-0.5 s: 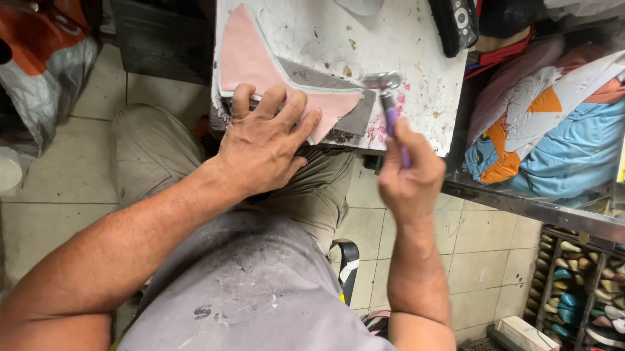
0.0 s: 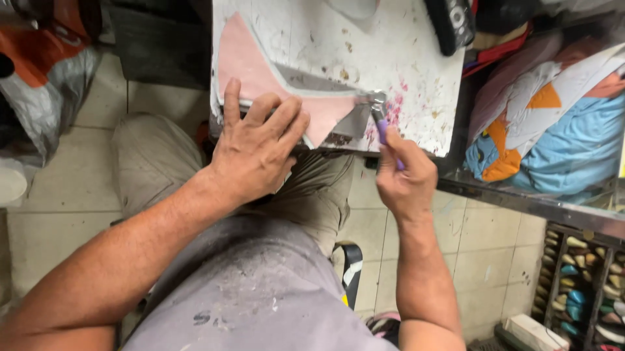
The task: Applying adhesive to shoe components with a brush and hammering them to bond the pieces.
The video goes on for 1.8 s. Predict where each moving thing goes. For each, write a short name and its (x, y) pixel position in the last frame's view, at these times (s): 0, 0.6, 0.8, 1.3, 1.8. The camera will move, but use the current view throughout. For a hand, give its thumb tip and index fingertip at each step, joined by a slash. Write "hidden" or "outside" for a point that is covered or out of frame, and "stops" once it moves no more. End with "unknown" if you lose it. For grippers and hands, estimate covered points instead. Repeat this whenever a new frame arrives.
pink shoe upper piece: (272, 90) (304, 91) (306, 96) (303, 90) (305, 99)
small hammer with purple handle: (381, 125) (369, 126) (367, 126) (380, 103) (381, 139)
left hand: (291, 161)/(303, 114) (291, 150)/(313, 105) (286, 151)/(303, 102) (273, 155)/(290, 103) (268, 155)/(289, 103)
right hand: (383, 146)/(385, 136) (375, 144)/(377, 135) (368, 145)/(372, 133) (375, 135)/(380, 120) (381, 158)/(381, 149)

